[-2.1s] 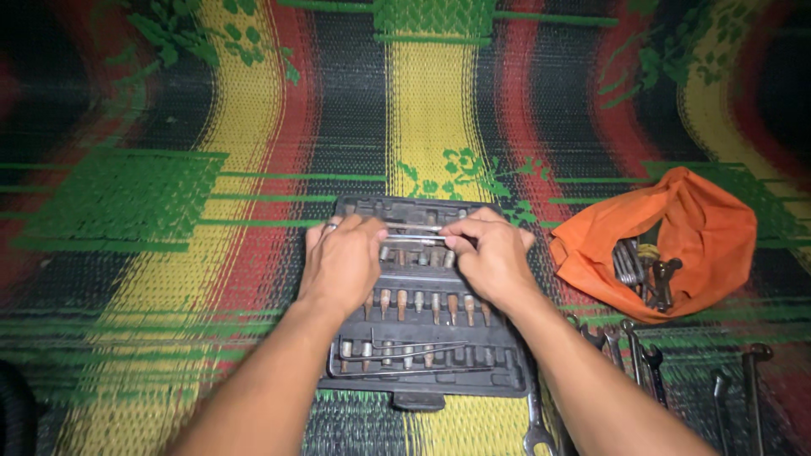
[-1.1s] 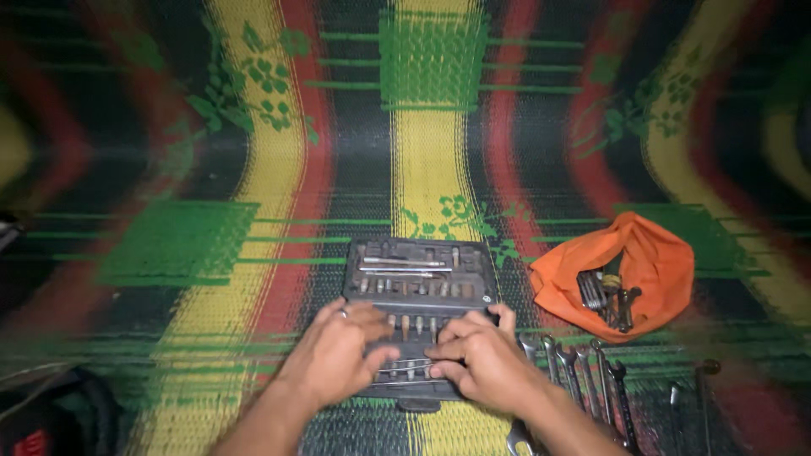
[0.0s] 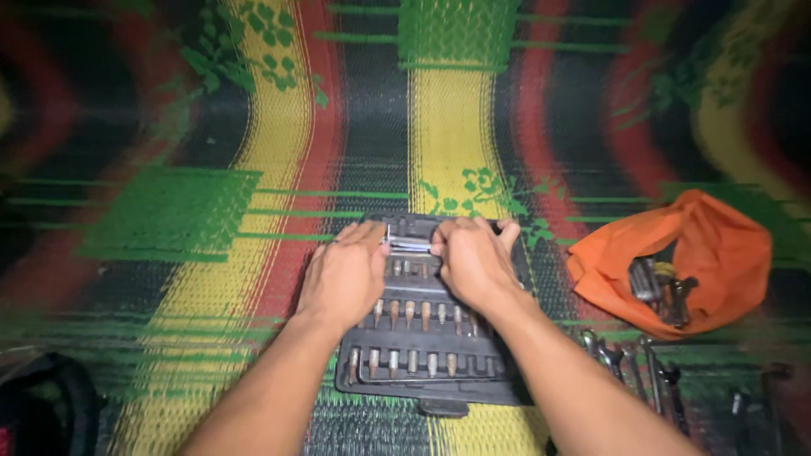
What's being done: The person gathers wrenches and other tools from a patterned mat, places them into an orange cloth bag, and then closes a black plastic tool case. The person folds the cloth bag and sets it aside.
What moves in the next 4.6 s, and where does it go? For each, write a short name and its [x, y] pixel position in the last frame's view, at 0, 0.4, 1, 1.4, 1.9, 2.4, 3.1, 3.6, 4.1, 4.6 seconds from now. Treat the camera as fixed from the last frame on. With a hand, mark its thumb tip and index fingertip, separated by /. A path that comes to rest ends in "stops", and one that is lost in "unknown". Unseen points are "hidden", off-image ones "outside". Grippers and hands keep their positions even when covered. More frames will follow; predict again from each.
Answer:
medium steel hex key: [409, 244] [412, 245] [414, 243] [431, 244] [431, 244] [431, 244] [431, 244] [431, 244] hidden hidden
long steel hex key: [424, 379] [424, 379] [424, 379] [424, 379] [427, 370] [431, 255] [426, 253] [438, 254] [426, 248] [426, 248]
long dark ring wrench: [773, 412] [773, 412] [773, 412] [773, 412] [773, 412] [773, 412] [773, 412] [773, 412] [773, 412] outside
small steel wrench: [740, 418] [740, 418] [740, 418] [740, 418] [740, 418] [740, 418] [740, 418] [740, 418] [740, 418] [762, 443]
left hand: [382, 250]/[380, 229] [399, 257]/[388, 234] [401, 254]/[386, 233] [409, 309]/[404, 290] [414, 312]/[407, 296] [380, 242]/[377, 228] [405, 278]/[389, 242] [418, 280]/[395, 242] [516, 314]/[485, 270] [684, 390]/[642, 344]
right hand: [445, 251]/[439, 249] [433, 243]/[436, 245] [432, 239]/[427, 234] [456, 319]/[455, 317] [498, 379]/[485, 374] [495, 256]/[488, 262] [474, 262]/[468, 257] [504, 271]/[495, 257] [619, 313]/[618, 305] [754, 399]/[786, 427]

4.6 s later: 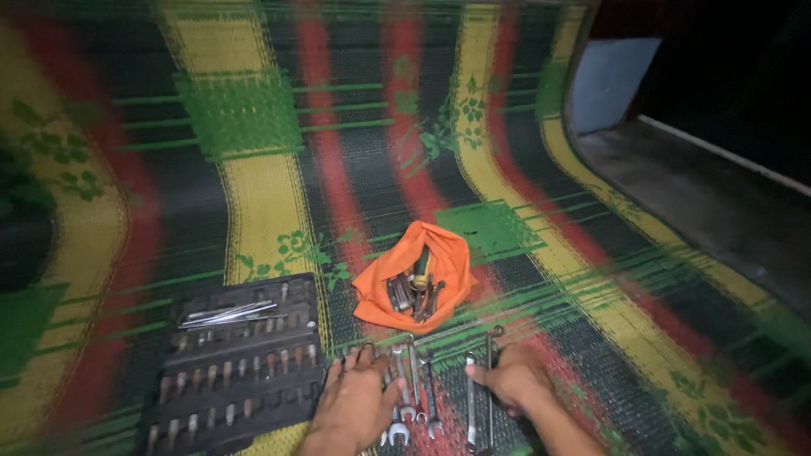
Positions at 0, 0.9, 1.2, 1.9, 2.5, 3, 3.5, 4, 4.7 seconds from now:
long dark ring wrench: [490, 386] [473, 336] [436, 352] [413, 291] [408, 302] stops
small steel wrench: [470, 403] [467, 344] [432, 367] [438, 393] [438, 385] [434, 287] [417, 285] hidden hidden
dark open-end wrench: [430, 393] [430, 393] [430, 393] [430, 393] [430, 393] [430, 393] [430, 393] [431, 393] [455, 396]
left hand: [401, 382]/[383, 355] [392, 332]/[386, 308] [442, 350]/[438, 343] [446, 392]/[442, 387] [441, 389]/[451, 379] [405, 302]/[407, 293] [382, 331]/[383, 286] [374, 330]/[363, 287] [423, 354]/[406, 356]
right hand: [468, 371]/[493, 385] [462, 317]/[471, 321] [428, 331]/[431, 337] [429, 274]/[425, 269] [438, 372]/[444, 373] [440, 273]/[437, 278] [410, 273]/[414, 271] [433, 369]/[449, 371] [443, 378]/[452, 376]

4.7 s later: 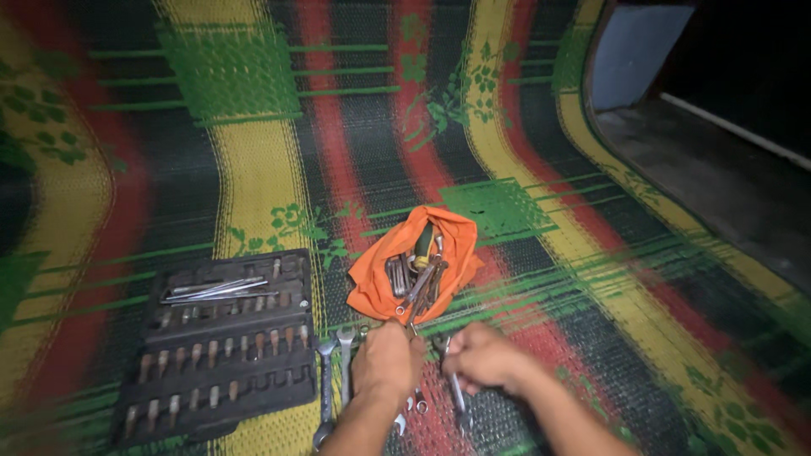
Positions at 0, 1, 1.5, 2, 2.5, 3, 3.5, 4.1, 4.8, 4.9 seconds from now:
dark open-end wrench: [454, 384] [423, 264] hidden hidden hidden hidden hidden hidden hidden hidden
slim ring wrench: [418, 390] [418, 390] [418, 390] [408, 363] [434, 326] [422, 263] hidden hidden hidden hidden
short silver open-end wrench: [389, 363] [389, 363] [389, 363] [389, 363] [389, 363] [389, 363] [378, 370] [408, 319] [411, 259] [410, 260]
left hand: [421, 340]/[403, 341] [411, 299]/[357, 244] [371, 294]/[363, 269] [393, 305]/[385, 268] [380, 301]/[365, 255] [376, 301]/[355, 256] [358, 319]/[354, 281] [352, 321]/[350, 291] [363, 331]/[361, 293] [363, 329]/[358, 294]
right hand: [442, 366]/[451, 364] [445, 251]/[439, 252] [419, 320]/[438, 324] [405, 372]/[429, 357] [451, 331]/[443, 327] [439, 256]/[436, 257] [389, 366]/[401, 364] [426, 306]/[424, 312] [433, 250]/[434, 259] [433, 257]/[437, 262]

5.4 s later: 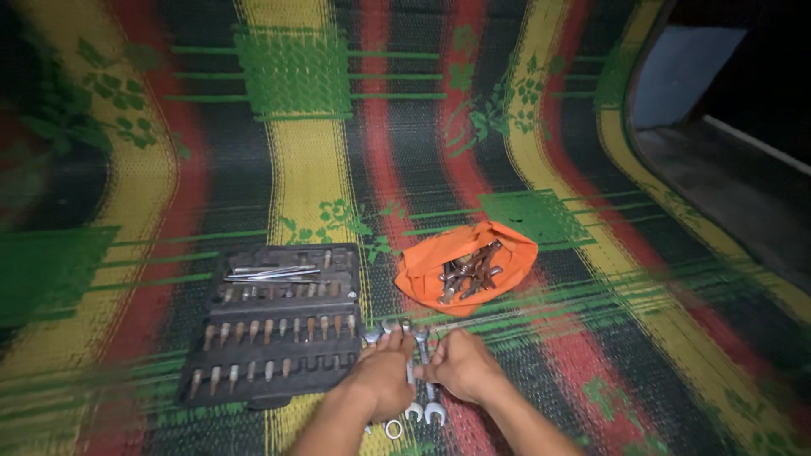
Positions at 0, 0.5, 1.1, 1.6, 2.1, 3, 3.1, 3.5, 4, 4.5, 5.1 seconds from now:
wide silver open-end wrench: [428, 377] [475, 353] [480, 275] [483, 285] hidden hidden hidden hidden hidden hidden hidden
medium silver combination wrench: [412, 380] [412, 380] [412, 380] [412, 380] [412, 380] [482, 333] [476, 308] [467, 269] hidden hidden hidden
large silver combination wrench: [392, 421] [392, 421] [392, 421] [392, 421] [392, 421] [392, 421] [392, 421] [392, 421] [453, 364] [493, 318] [460, 269]
large silver open-end wrench: [370, 342] [370, 342] [370, 342] [370, 342] [370, 342] [382, 386] [381, 387] [378, 383] hidden hidden hidden
left hand: [408, 382]/[406, 328] [396, 366]/[408, 335] [452, 294]/[449, 285] [415, 288]/[403, 265] [393, 331]/[390, 330] [399, 380]/[396, 372] [397, 382]/[395, 373] [399, 383]/[395, 374] [437, 342]/[439, 337] [413, 343]/[403, 337] [391, 341]/[392, 343]
right hand: [420, 375]/[443, 374] [467, 345]/[467, 341] [492, 261]/[487, 261] [496, 271]/[488, 267] [426, 357]/[445, 361] [482, 333]/[477, 328] [477, 311]/[472, 308] [469, 268]/[465, 264] [458, 331]/[453, 337] [488, 320]/[484, 324] [463, 267]/[461, 273]

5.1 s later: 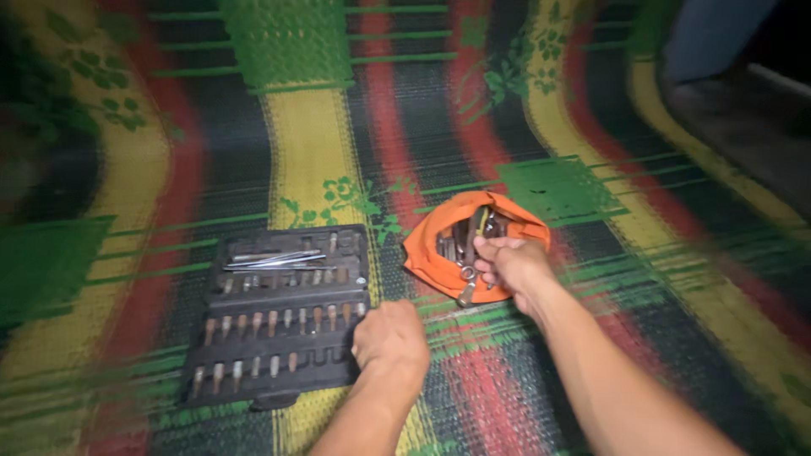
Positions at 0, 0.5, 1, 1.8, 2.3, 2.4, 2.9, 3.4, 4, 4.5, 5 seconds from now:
orange cloth bag: [471, 246] [471, 246] [471, 246] [479, 245] [482, 253] [484, 252] [497, 244] [477, 249] [467, 248] [471, 251] [487, 253]
long dark ring wrench: [469, 286] [469, 286] [469, 286] [469, 286] [469, 286] [469, 286] [469, 286] [469, 286] [478, 312] [475, 321] [539, 265]
large silver open-end wrench: hidden hidden [456, 359] [482, 242] hidden hidden hidden hidden hidden hidden hidden
left hand: [400, 322]/[402, 324] [430, 354]/[419, 346] [456, 333]/[440, 316] [460, 273]/[436, 279] [457, 286]/[444, 258] [449, 282]/[443, 247] [455, 265]/[446, 222] [451, 260]/[421, 215] [446, 261]/[417, 204] [448, 267]/[419, 208] [450, 286]/[427, 209]
right hand: [477, 241]/[476, 248] [470, 331]/[471, 331] [472, 370]/[468, 366] [498, 220]/[488, 219] [539, 269]/[529, 256] [547, 272]/[542, 268] [577, 262]/[573, 261] [541, 259]/[549, 259] [488, 302]/[489, 299] [465, 330]/[483, 327] [531, 254]/[537, 263]

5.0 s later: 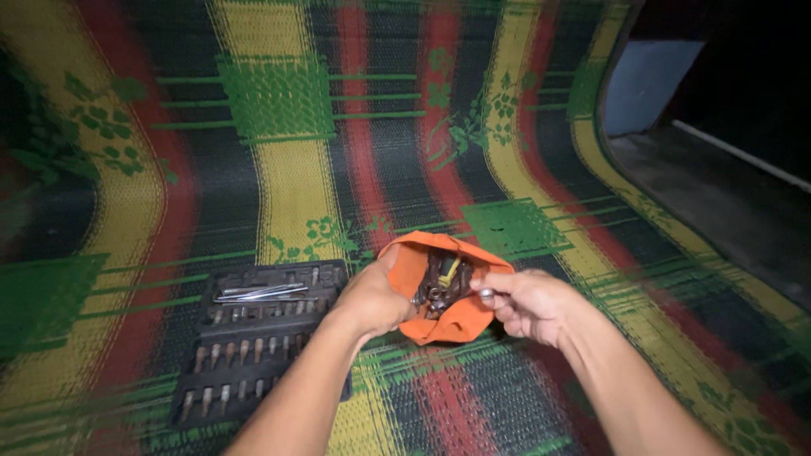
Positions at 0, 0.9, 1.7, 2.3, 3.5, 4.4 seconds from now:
orange cloth bag: [446, 286] [438, 270] [446, 261] [445, 312] [496, 328] [465, 347]
left hand: [408, 314]/[390, 247] [413, 296]/[388, 223] [376, 230]/[390, 218] [360, 213]/[361, 215] [500, 359]/[484, 282] [455, 346]/[463, 322]
right hand: [477, 284]/[482, 292] [418, 289]/[433, 298] [528, 241]/[521, 247] [561, 230]/[545, 241] [494, 282]/[507, 313] [476, 311]/[480, 318]

